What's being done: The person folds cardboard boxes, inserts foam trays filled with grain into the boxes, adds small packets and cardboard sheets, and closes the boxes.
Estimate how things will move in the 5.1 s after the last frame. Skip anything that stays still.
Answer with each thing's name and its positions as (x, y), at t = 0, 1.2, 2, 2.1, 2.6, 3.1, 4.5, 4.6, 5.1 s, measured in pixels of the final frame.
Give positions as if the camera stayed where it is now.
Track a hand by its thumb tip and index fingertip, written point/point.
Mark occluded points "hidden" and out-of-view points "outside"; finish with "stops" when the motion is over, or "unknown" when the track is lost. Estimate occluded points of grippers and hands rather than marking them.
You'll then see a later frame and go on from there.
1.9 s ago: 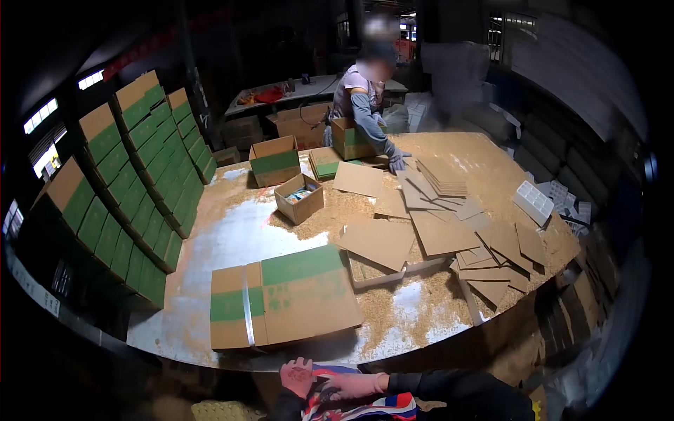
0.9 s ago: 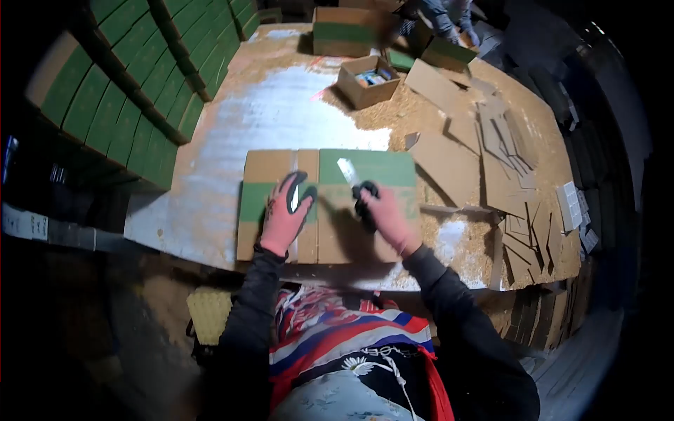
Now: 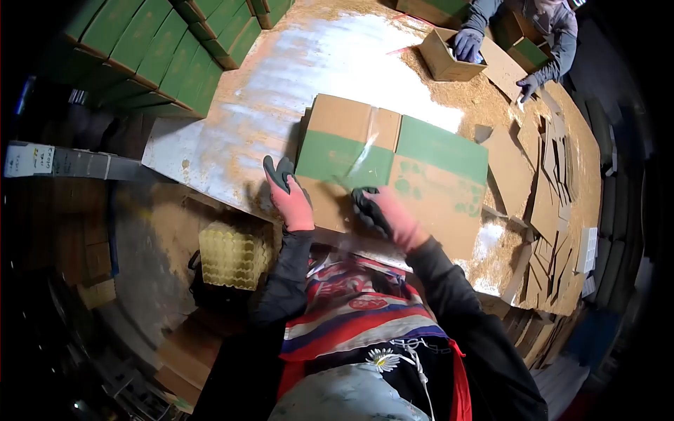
green and brown cardboard box: (390, 174) (383, 178) (444, 192) (429, 189) (441, 154) (426, 170) (386, 170) (420, 174) (459, 182)
white foam tray of grain: hidden hidden hidden hidden hidden hidden (514, 115) (520, 93) (482, 173)
left hand: (289, 175)/(269, 158) (303, 157)/(285, 144) (416, 148)/(409, 137) (413, 131)/(408, 117) (464, 162)/(490, 160) (398, 126)/(393, 70) (360, 113)/(347, 86) (407, 101)/(399, 77) (450, 99)/(450, 79)
right hand: (358, 193)/(355, 194) (418, 198)/(434, 170) (530, 190)/(533, 163) (519, 247)/(521, 216) (527, 266)/(527, 202) (509, 200)/(522, 169) (542, 173)/(565, 154) (569, 168)/(587, 146) (544, 202)/(544, 191)

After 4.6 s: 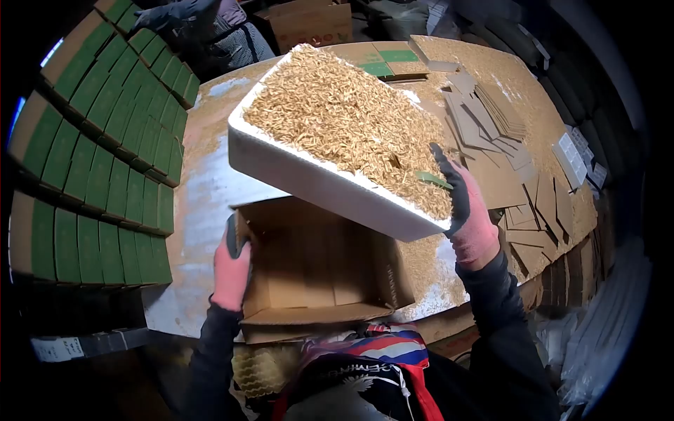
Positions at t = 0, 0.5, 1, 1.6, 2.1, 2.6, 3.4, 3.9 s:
green and brown cardboard box: (316, 268) (357, 251) (348, 247) (358, 235) (358, 235) (358, 235) (355, 237) (264, 195)
white foam tray of grain: (342, 142) (368, 233) (355, 243) (355, 243) (355, 243) (355, 243) hidden hidden
brown cardboard sheets: (424, 194) (424, 194) (422, 157) (348, 101) (253, 155) (335, 75) (352, 247) (252, 207)
small colorful packet: hidden hidden hidden hidden (385, 134) (384, 252) hidden hidden
left hand: (248, 242)/(237, 222) (277, 215)/(273, 192) (270, 242)/(257, 219) (313, 110)/(312, 90) (228, 163)/(223, 152) (260, 106)/(260, 86) (247, 232)/(256, 211) (138, 273)/(134, 257)
right hand: (419, 194)/(428, 146) (424, 237)/(432, 213) (442, 164)/(452, 164) (401, 96)/(400, 78) (396, 141)/(394, 137) (388, 85)/(380, 83) (450, 217)/(437, 213) (312, 199)/(303, 183)

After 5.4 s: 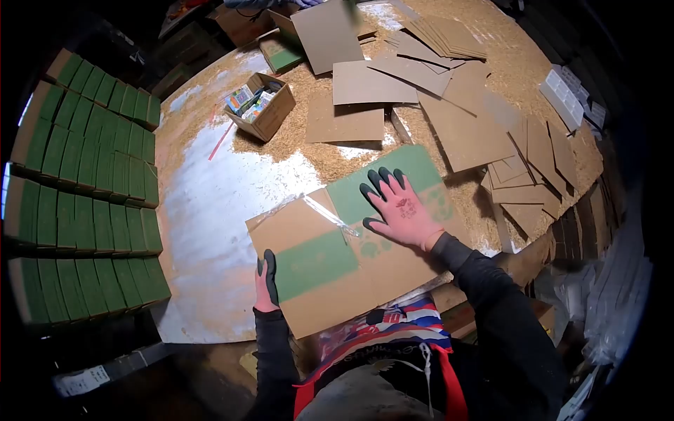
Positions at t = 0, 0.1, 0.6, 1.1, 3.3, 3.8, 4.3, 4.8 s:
green and brown cardboard box: (353, 242) (355, 247) (408, 226) (395, 160) (394, 205) (360, 231) (424, 246) (453, 199)
white foam tray of grain: hidden hidden hidden hidden (521, 205) (548, 208) (443, 175) (439, 204)
left hand: (267, 258)/(274, 241) (269, 265)/(249, 243) (303, 258)/(307, 235) (402, 169)/(436, 124) (356, 169)/(341, 145) (291, 215)/(283, 203) (346, 156)/(347, 155) (379, 173)/(361, 155)
right hand: (371, 223)/(371, 189) (375, 224)/(372, 188) (423, 169)/(415, 162) (429, 214)/(415, 210) (531, 215)/(536, 220) (582, 233)/(569, 221) (519, 179)/(500, 160) (488, 188)/(495, 181)

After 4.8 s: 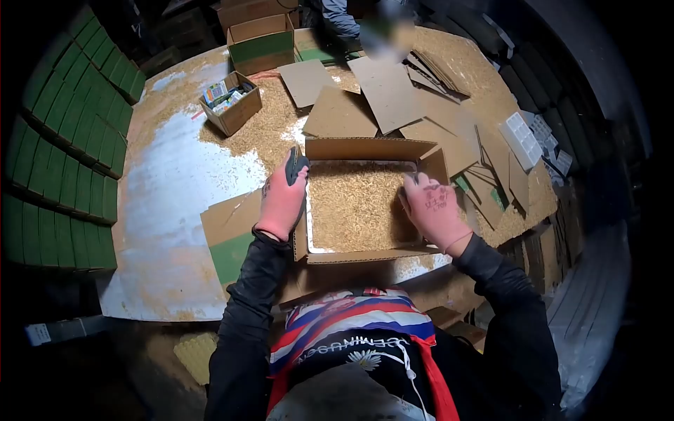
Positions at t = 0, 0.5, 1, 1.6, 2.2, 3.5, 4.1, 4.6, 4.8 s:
green and brown cardboard box: (371, 202) (371, 211) (369, 178) (369, 251) (360, 220) (355, 191) stops
white foam tray of grain: (360, 206) (352, 191) (350, 158) (358, 243) (353, 213) (356, 199) (356, 199) hidden hidden
brown cardboard sheet: (339, 114) (339, 114) (339, 114) (339, 114) hidden (310, 110) (399, 33) (340, 178) (351, 191)
small colorful packet: hidden hidden hidden hidden hidden (215, 89) (362, 150) hidden hidden
left hand: (304, 167)/(295, 152) (304, 171)/(293, 152) (304, 127)/(301, 104) (293, 270)/(276, 216) (283, 213)/(272, 163) (225, 96)/(225, 94) (331, 177)/(336, 156) (222, 137)/(232, 124) (308, 203)/(284, 180)
right hand: (405, 197)/(413, 192) (366, 142)/(356, 126) (381, 68)/(374, 71) (413, 232)/(414, 212) (349, 241)/(344, 229) (338, 110)/(340, 114) (461, 53)/(470, 36) (402, 192)/(389, 164) (403, 189)/(400, 178)

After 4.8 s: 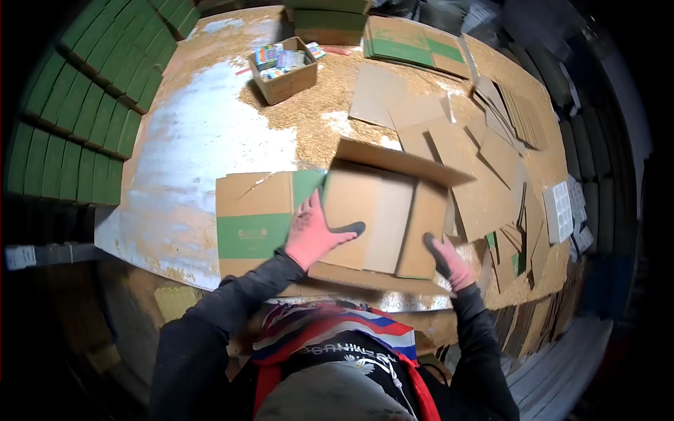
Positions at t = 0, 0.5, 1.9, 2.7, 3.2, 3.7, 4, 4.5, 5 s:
green and brown cardboard box: (388, 219) (238, 98) (237, 132) stops
brown cardboard sheet: (388, 223) (214, 103) (234, 134) stops
green and brown cardboard box: (284, 223) (284, 223) (511, 256) (459, 251) (416, 245) (397, 234) (402, 239) (434, 286) (473, 247)
white foam tray of grain: hidden hidden hidden hidden hidden (499, 288) (512, 311) (486, 230) (468, 248)
left hand: (338, 222)/(319, 186) (235, 222)/(236, 212) (441, 191)/(425, 156) (426, 234)/(401, 166) (371, 222)/(357, 204) (348, 208)/(340, 188) (354, 215)/(345, 194) (431, 212)/(436, 183) (452, 224)/(443, 190)
right hand: (439, 239)/(439, 222) (280, 110)/(273, 116) (520, 295)/(518, 289) (500, 256)/(514, 216) (510, 286)/(509, 275) (521, 302)/(519, 298) (525, 341)/(524, 329) (529, 271)/(531, 246) (498, 255)/(502, 239)

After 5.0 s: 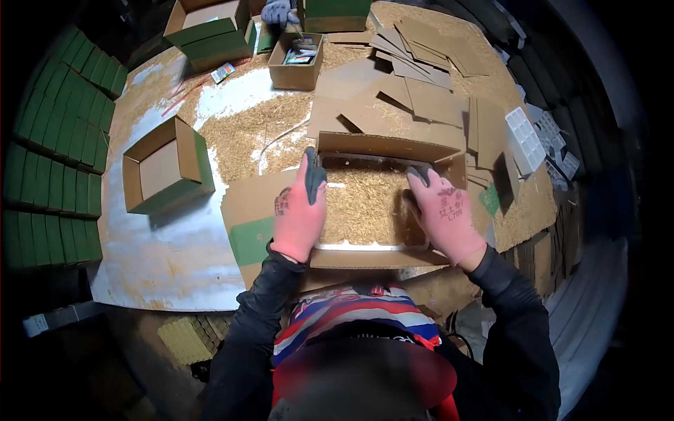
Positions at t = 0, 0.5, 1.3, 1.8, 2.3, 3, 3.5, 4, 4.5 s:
green and brown cardboard box: (384, 202) (382, 185) (382, 185) (382, 185) (368, 178) (137, 166) (146, 163) stops
white foam tray of grain: (374, 205) (363, 164) (363, 164) hidden hidden hidden hidden hidden hidden
brown cardboard sheet: hidden (334, 90) (333, 30) (386, 185) (353, 180) (128, 169) (134, 167) stops
small colorful packet: (222, 73) (222, 73) (232, 52) hidden hidden hidden hidden hidden hidden
green and brown cardboard box: (269, 226) (269, 226) (269, 226) (269, 226) (269, 226) (269, 226) (316, 218) (355, 221) (353, 174)
left hand: (320, 184)/(303, 153) (265, 93)/(258, 88) (231, 73)/(225, 67) (306, 120)/(305, 86) (340, 188)/(305, 160) (142, 224)/(138, 218) (232, 240)/(215, 215) (273, 220)/(269, 216) (363, 176)/(402, 147)
right hand: (411, 203)/(409, 183) (344, 100)/(337, 77) (371, 24)/(372, 29) (438, 221)/(422, 217) (416, 200)/(416, 181) (166, 156)/(185, 133) (311, 221)/(312, 179) (380, 194)/(379, 178) (387, 223)/(377, 218)

